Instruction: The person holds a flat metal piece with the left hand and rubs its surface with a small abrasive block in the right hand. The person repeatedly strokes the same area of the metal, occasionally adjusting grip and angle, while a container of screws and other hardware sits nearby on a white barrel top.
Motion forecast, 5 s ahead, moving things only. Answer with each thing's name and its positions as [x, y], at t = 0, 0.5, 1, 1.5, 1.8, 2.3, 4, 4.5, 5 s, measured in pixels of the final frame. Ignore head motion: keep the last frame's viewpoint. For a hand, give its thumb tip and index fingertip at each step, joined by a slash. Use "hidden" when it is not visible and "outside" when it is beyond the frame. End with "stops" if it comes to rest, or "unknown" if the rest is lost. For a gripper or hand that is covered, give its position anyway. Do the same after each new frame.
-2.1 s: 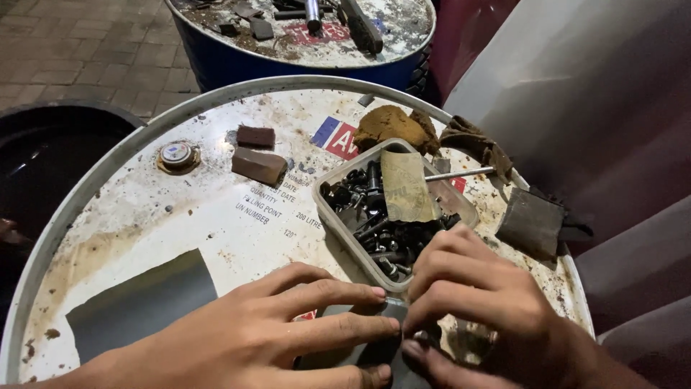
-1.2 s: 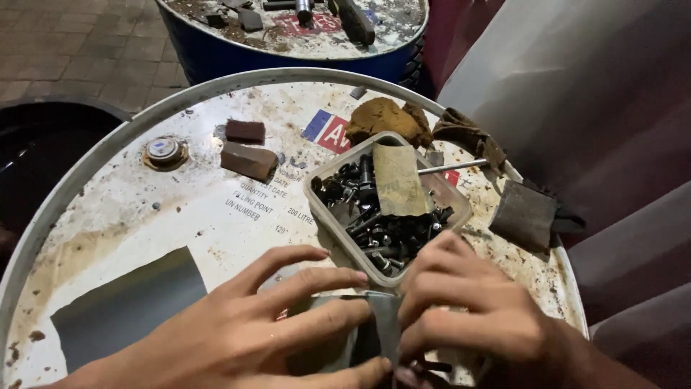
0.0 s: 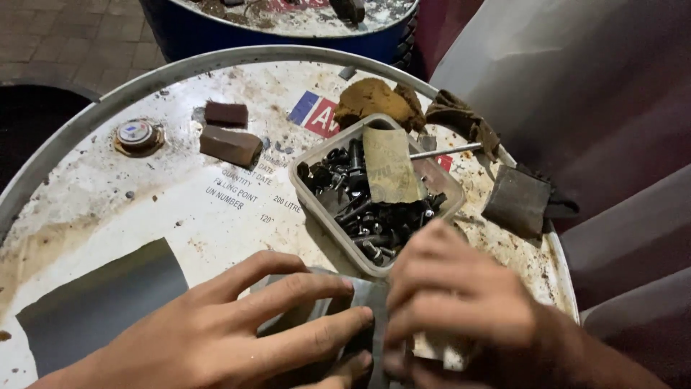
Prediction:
folded gray sandpaper sheet: [361, 339] [360, 340] [361, 342] [363, 339] [360, 338] [352, 340] [375, 320] [369, 301] [370, 284]
small metal bolt: hidden hidden hidden [399, 324] [401, 336] [391, 342] hidden hidden hidden
clear plastic container of screws: [376, 194] [376, 194] [376, 194] [376, 194] [376, 194] [376, 194] [376, 194] [384, 155] [379, 150]
left hand: [340, 369]/[364, 319] [339, 373]/[369, 322] [340, 377]/[367, 322] [344, 386]/[374, 355] [341, 373]/[358, 358] [336, 377]/[340, 364] [360, 343]/[366, 322] [338, 313]/[382, 282] [342, 317]/[376, 275]
right hand: [375, 355]/[392, 338] [372, 368]/[382, 352] [385, 355]/[389, 344] [376, 336]/[399, 321] [379, 342]/[391, 327] [384, 336]/[385, 336] outside [400, 382]/[388, 375] [399, 227]/[402, 211]

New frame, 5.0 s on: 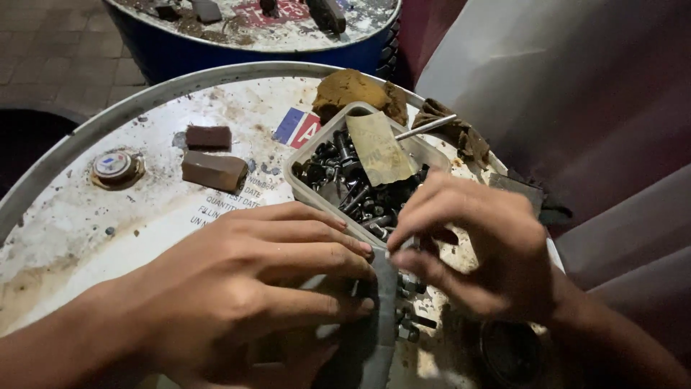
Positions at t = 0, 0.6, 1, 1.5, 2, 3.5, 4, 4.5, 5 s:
folded gray sandpaper sheet: [363, 328] [363, 331] [361, 327] [364, 319] [366, 315] [362, 323] [361, 322] [365, 317] [366, 311]
small metal bolt: hidden [394, 292] [393, 267] [395, 263] [394, 265] [394, 288] hidden hidden hidden
left hand: [334, 372]/[369, 316] [303, 360]/[374, 321] [330, 337]/[364, 313] [348, 319]/[356, 309] [347, 316]/[355, 313] [356, 334]/[366, 315] [350, 334]/[367, 311] [357, 322]/[360, 312] [347, 320]/[360, 310]
right hand: [390, 260]/[393, 242] [395, 299]/[387, 286] [396, 279]/[389, 262] [394, 275]/[391, 259] [391, 282]/[388, 263] [379, 297]/[379, 285] [389, 297]/[390, 283] [416, 279]/[413, 279] [436, 328]/[414, 311]

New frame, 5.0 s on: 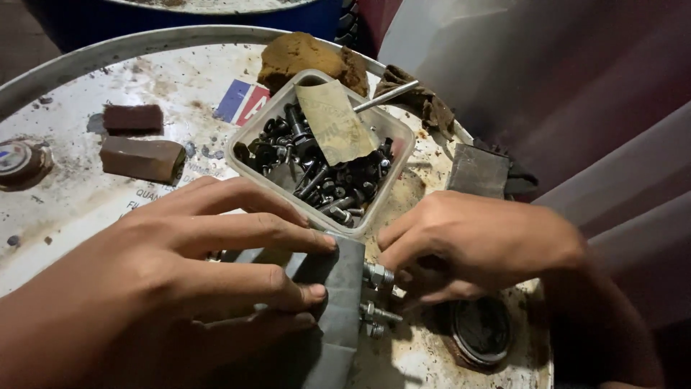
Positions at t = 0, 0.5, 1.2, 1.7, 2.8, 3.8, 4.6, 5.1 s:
folded gray sandpaper sheet: [326, 310] [327, 314] [326, 324] [322, 329] [321, 325] stops
small metal bolt: hidden hidden [346, 277] [349, 269] [349, 261] [354, 271] [356, 281] [358, 261]
left hand: [305, 324]/[318, 310] [310, 328]/[327, 317] [298, 327]/[317, 316] [304, 334]/[307, 324] [309, 329]/[322, 318] [311, 342]/[329, 317] [311, 343]/[325, 322] [310, 338]/[332, 316]
right hand: [408, 313]/[384, 298] [414, 233]/[400, 180] [340, 290]/[335, 271] [336, 289]/[335, 267] [332, 269]/[344, 257] [338, 283]/[346, 271] [341, 290]/[353, 289] [345, 276]/[350, 266]

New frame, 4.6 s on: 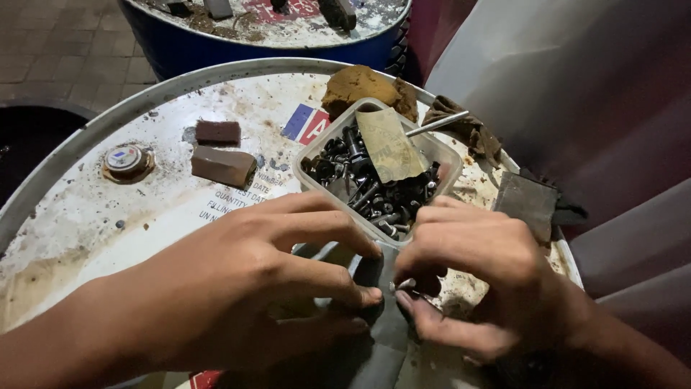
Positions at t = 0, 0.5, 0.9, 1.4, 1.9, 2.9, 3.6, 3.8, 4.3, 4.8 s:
folded gray sandpaper sheet: [374, 317] [374, 316] [374, 316] [375, 313] [377, 315] [379, 314] [376, 311] [376, 311] [370, 309] [366, 301]
small metal bolt: [406, 284] [407, 268] [412, 289] hidden hidden hidden hidden hidden [418, 317] [413, 279]
left hand: [366, 332]/[378, 316] [365, 328]/[384, 312] [368, 330]/[380, 314] [365, 328]/[380, 312] [367, 326]/[383, 310] [366, 337]/[389, 318] [367, 326]/[386, 314] [371, 322]/[379, 314] [374, 361]/[402, 302] [358, 355]/[369, 292]
right hand: [392, 291]/[402, 292] [395, 280]/[399, 272] [398, 299]/[398, 294] [399, 291]/[394, 290] [404, 266]/[403, 262] [401, 297]/[401, 288] [401, 272]/[395, 269] [403, 265]/[400, 253] [405, 317]/[378, 297] [397, 283]/[405, 274]

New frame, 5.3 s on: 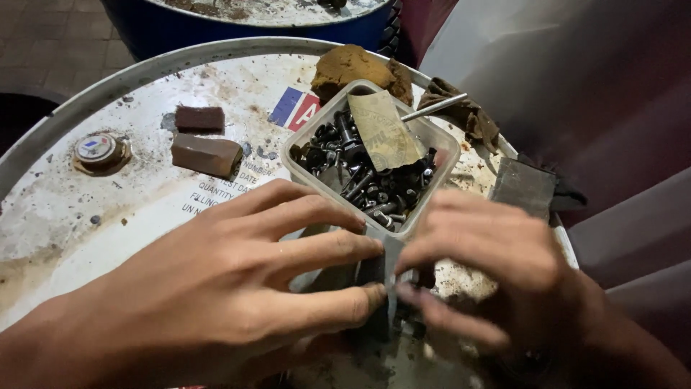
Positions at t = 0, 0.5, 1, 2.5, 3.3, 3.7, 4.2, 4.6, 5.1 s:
folded gray sandpaper sheet: [363, 274] [361, 271] [364, 305] [360, 306] [358, 295] [360, 301] [363, 301] [365, 294] [364, 292]
small metal bolt: [408, 278] [403, 306] [411, 247] [400, 298] [406, 258] [401, 275] [405, 264] [409, 274] [415, 274]
left hand: [354, 299]/[369, 294] [357, 320]/[372, 292] [357, 345]/[382, 287] [357, 339]/[378, 293] [359, 341]/[361, 282] [363, 335]/[366, 290] [365, 330]/[361, 288] [360, 343]/[373, 282] [357, 347]/[378, 276]
right hand: [398, 289]/[403, 276] [394, 317]/[393, 298] [393, 253]/[408, 249] [398, 319]/[384, 292] [406, 260]/[394, 264] [400, 265]/[395, 283] [405, 263]/[401, 264] [385, 280]/[400, 273] [400, 282]/[396, 265]

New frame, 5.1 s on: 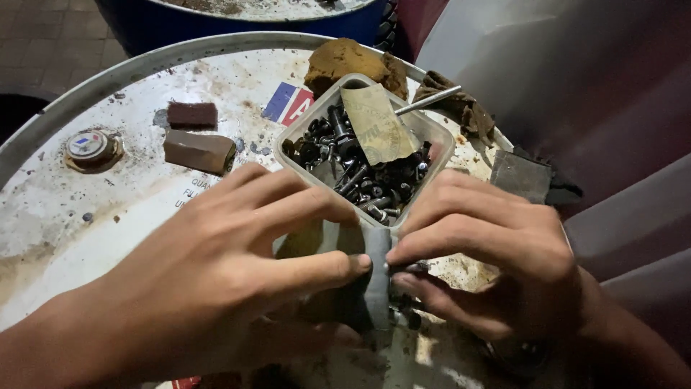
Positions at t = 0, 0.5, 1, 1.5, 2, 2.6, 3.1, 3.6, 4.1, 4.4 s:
small metal bolt: [406, 267] [399, 268] [396, 290] [402, 265] [402, 288] [399, 280] [396, 306] [401, 261] [405, 273] [405, 272]
left hand: [349, 341]/[370, 269] [358, 340]/[366, 275] [358, 342]/[356, 277] [357, 334]/[367, 267] [366, 321]/[352, 272] [366, 348]/[354, 275] [362, 341]/[357, 275] [361, 344]/[365, 275] [362, 343]/[359, 276] [363, 340]/[356, 280]
right hand: [391, 275]/[387, 258] [377, 277]/[387, 258] [384, 289]/[381, 279] [391, 266]/[393, 260] [387, 286]/[396, 283] [404, 278]/[393, 279] [387, 306]/[375, 292] [397, 261]/[395, 253] [392, 271]/[389, 265] [396, 274]/[386, 262]

